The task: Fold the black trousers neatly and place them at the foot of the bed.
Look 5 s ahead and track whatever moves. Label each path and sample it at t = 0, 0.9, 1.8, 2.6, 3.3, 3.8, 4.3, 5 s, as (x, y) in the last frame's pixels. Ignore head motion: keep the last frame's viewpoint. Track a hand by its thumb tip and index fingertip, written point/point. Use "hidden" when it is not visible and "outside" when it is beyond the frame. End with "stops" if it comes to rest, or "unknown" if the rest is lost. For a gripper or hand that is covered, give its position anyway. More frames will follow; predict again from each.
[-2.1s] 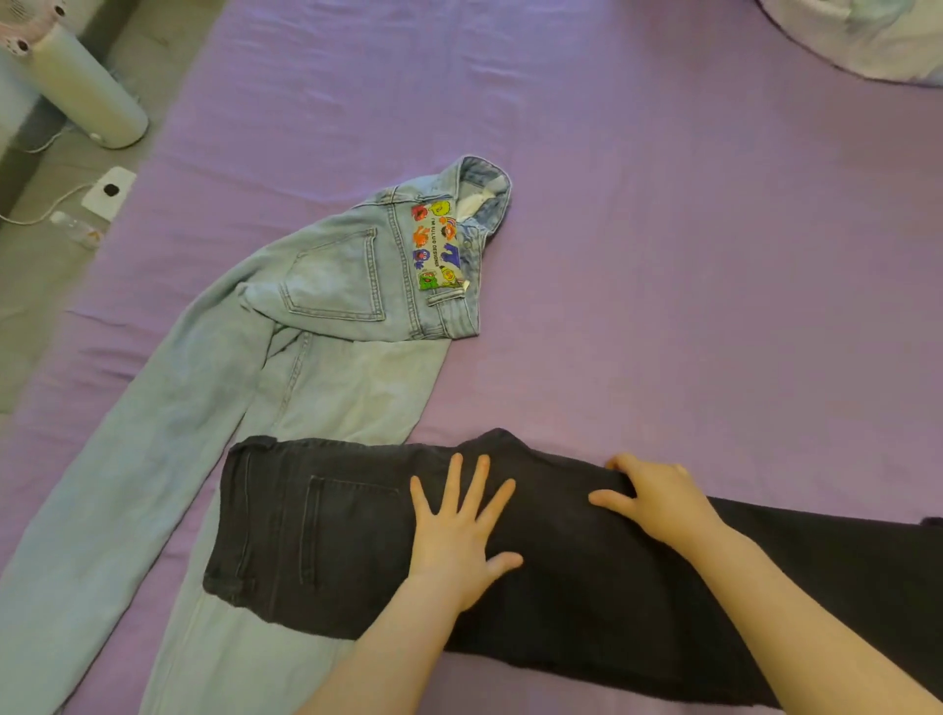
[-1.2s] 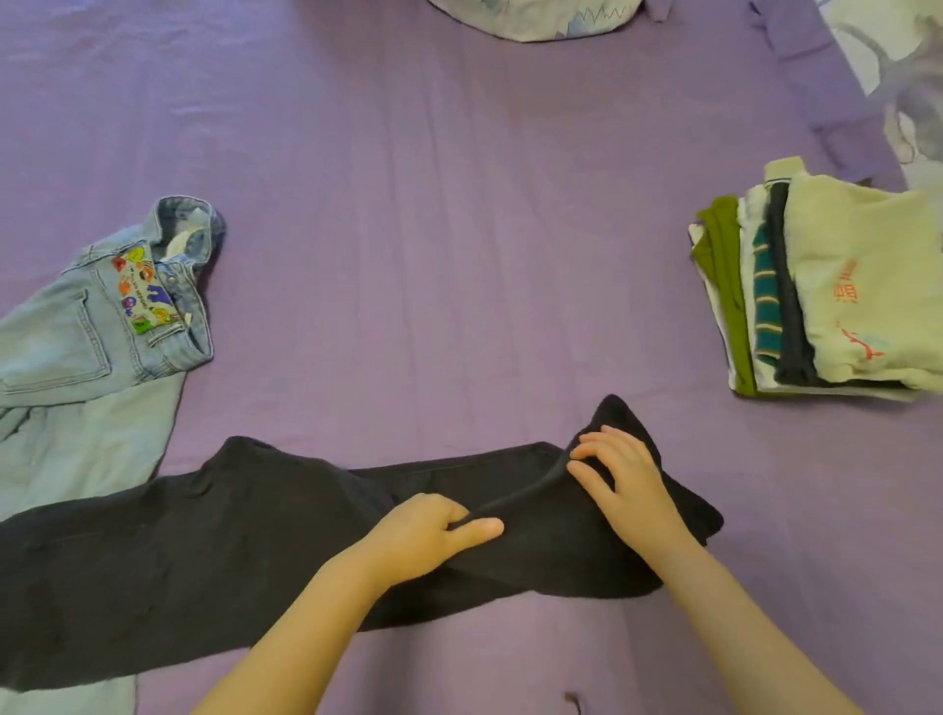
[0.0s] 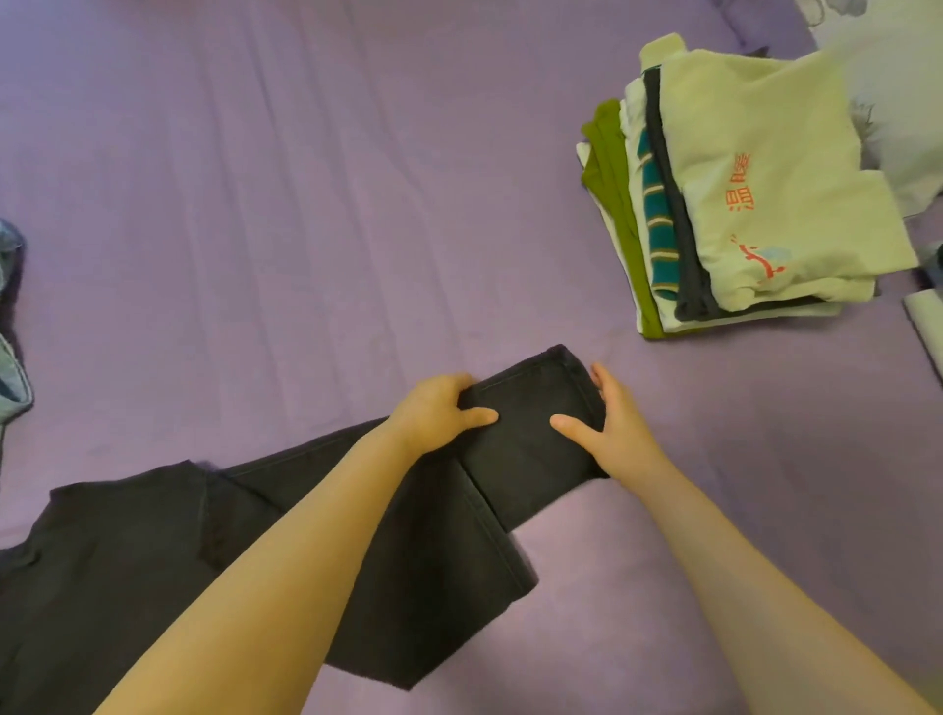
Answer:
black trousers: (250, 568) (231, 576) (253, 547) (267, 532) (267, 532) (267, 532) (232, 527) (196, 545)
left hand: (495, 410)/(486, 392) (435, 499)/(416, 479) (446, 447)/(438, 430) (409, 556)/(400, 525) outside outside outside outside
right hand: (551, 417)/(593, 362) (472, 502)/(484, 468) (603, 416)/(620, 413) (545, 484)/(535, 425) (155, 635)/(120, 581) (11, 676)/outside outside outside

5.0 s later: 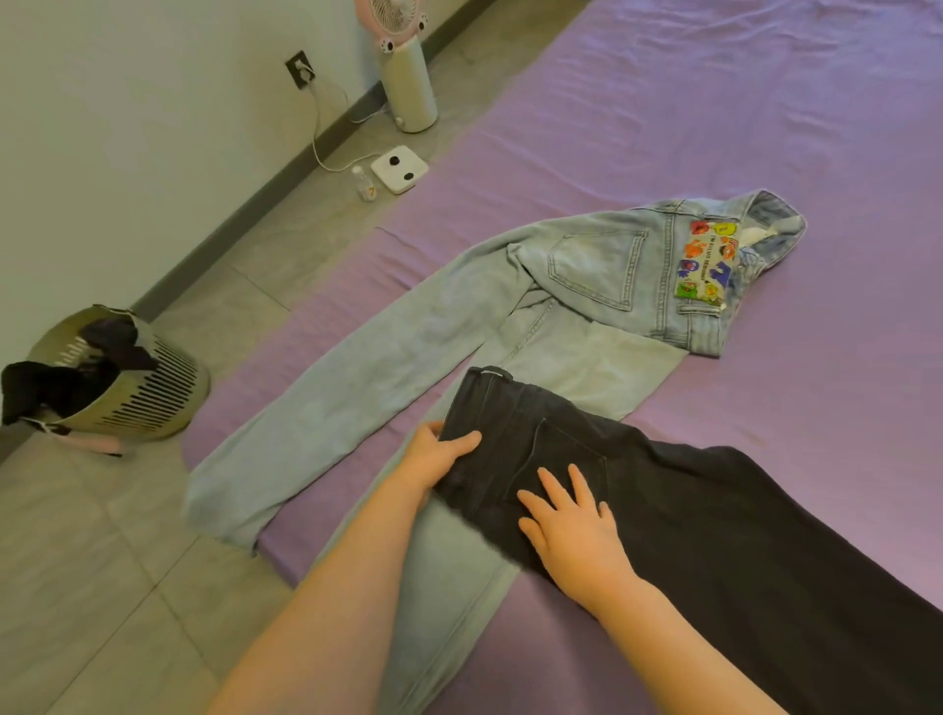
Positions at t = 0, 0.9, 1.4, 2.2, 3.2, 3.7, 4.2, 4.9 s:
black trousers: (722, 568) (821, 623) outside outside outside outside outside outside
left hand: (483, 434)/(463, 433) (665, 468)/(649, 410) (848, 644)/(872, 604) (826, 678)/(811, 599) outside/(942, 589) outside outside outside
right hand: (521, 515)/(521, 477) (699, 449)/(632, 449) (934, 708)/outside outside outside outside outside outside

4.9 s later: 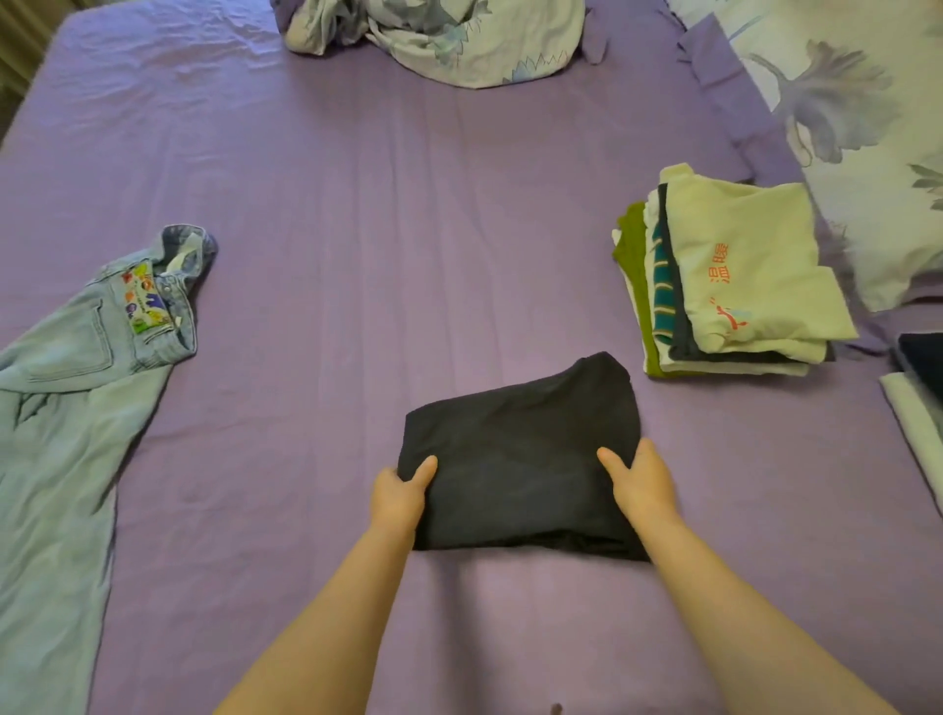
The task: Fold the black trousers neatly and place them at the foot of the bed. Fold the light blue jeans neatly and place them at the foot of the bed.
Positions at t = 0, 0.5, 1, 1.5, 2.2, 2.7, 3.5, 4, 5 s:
black trousers: (523, 469) (816, 496) outside outside outside outside outside hidden hidden
left hand: (435, 457)/(422, 475) (640, 443)/(602, 446) outside outside outside outside outside outside outside
right hand: (603, 449)/(621, 452) outside outside outside outside outside outside/(668, 655) outside outside

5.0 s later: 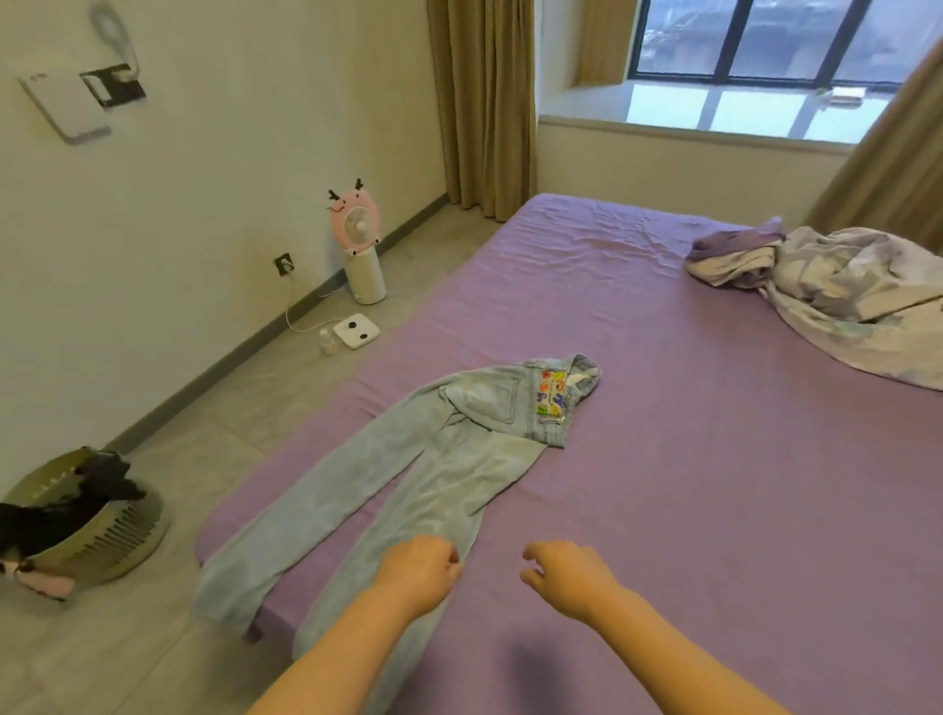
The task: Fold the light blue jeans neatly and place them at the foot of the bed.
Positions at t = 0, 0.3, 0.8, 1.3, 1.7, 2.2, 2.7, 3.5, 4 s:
light blue jeans: (420, 472) (420, 472) (420, 472) (475, 437) (490, 411) (443, 329) (308, 330) (19, 661) hidden
left hand: (457, 556)/(450, 565) (474, 442)/(474, 445) (502, 394)/(503, 398) (524, 412)/(532, 398) (527, 329)/(533, 327) (443, 151)/(448, 150) (260, 48)/(260, 47) outside unknown
right hand: (523, 560)/(524, 545) (515, 470)/(520, 471) (533, 412)/(535, 422) (541, 426)/(550, 420) (535, 330)/(531, 320) (531, 300)/(547, 281) (438, 288)/(444, 204) unknown

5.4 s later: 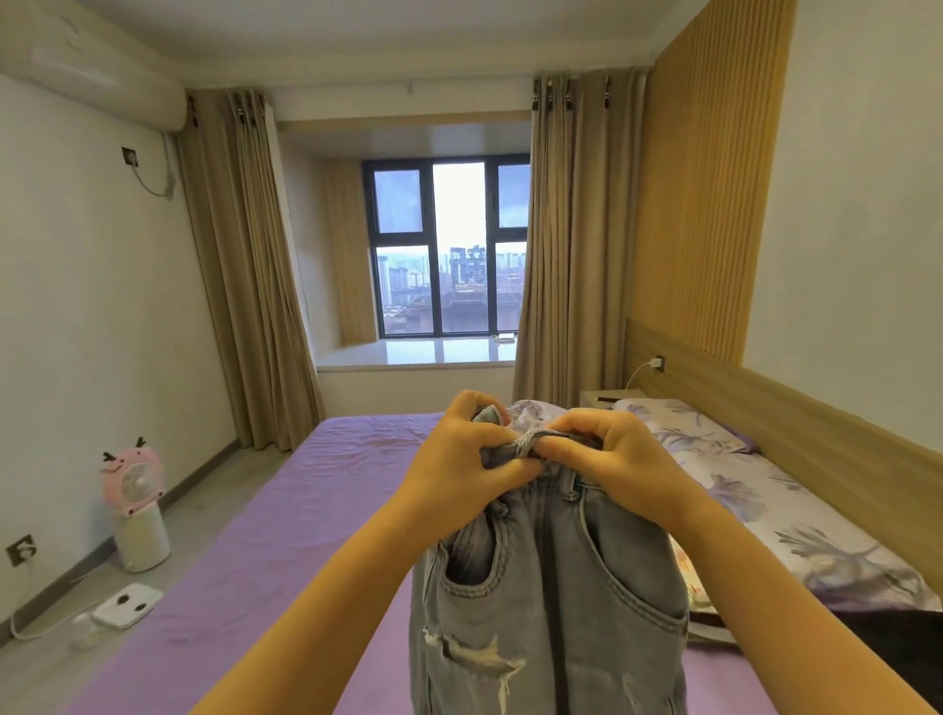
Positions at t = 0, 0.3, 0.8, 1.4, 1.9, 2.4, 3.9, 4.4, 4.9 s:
light blue jeans: (548, 597) (548, 598) (556, 594) (535, 580) (522, 625) outside outside outside outside
left hand: (537, 462)/(521, 464) (530, 458)/(519, 468) (526, 468)/(534, 463) (440, 410)/(421, 374) (396, 451)/(415, 451) (340, 507)/(362, 506) (315, 539)/(310, 530) (380, 463)/(386, 517) (337, 461)/(357, 431)
right hand: (539, 442)/(525, 434) (528, 443)/(519, 447) (540, 454)/(542, 438) (573, 485)/(565, 473) (563, 465)/(587, 462) (580, 562)/(589, 551) (553, 522)/(568, 520) (391, 509)/(427, 512) (473, 541)/(512, 437)

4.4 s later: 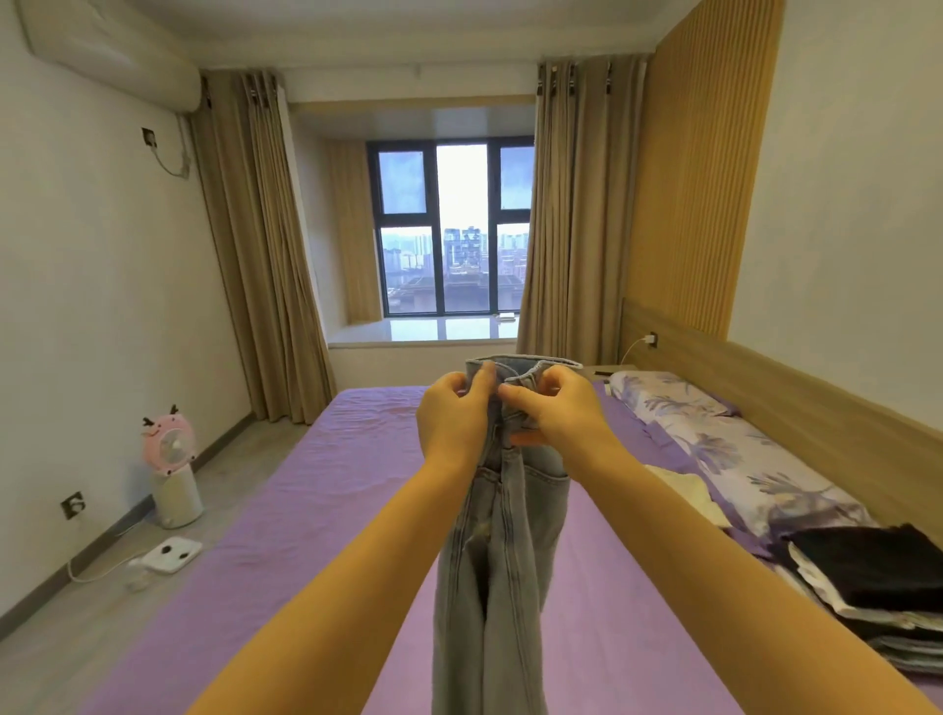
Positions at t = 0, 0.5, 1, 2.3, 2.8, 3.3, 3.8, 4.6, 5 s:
light blue jeans: (498, 560) (509, 543) (468, 529) (459, 561) (491, 550) (570, 468) (537, 445) (462, 521) (420, 539)
left hand: (490, 360)/(493, 391) (463, 359)/(469, 345) (364, 348)/(367, 339) (521, 333)/(436, 337) (459, 321)/(382, 333) (495, 267)/(413, 274) (487, 329)/(431, 337) (377, 507)/(355, 499) (336, 527)/(306, 538)
right hand: (496, 386)/(516, 389) (546, 402)/(567, 345) (479, 420)/(476, 404) (534, 511)/(500, 526) (553, 496)/(543, 466) (613, 393)/(615, 381) (592, 390)/(586, 385) (471, 497)/(471, 490) (426, 520)/(430, 526)

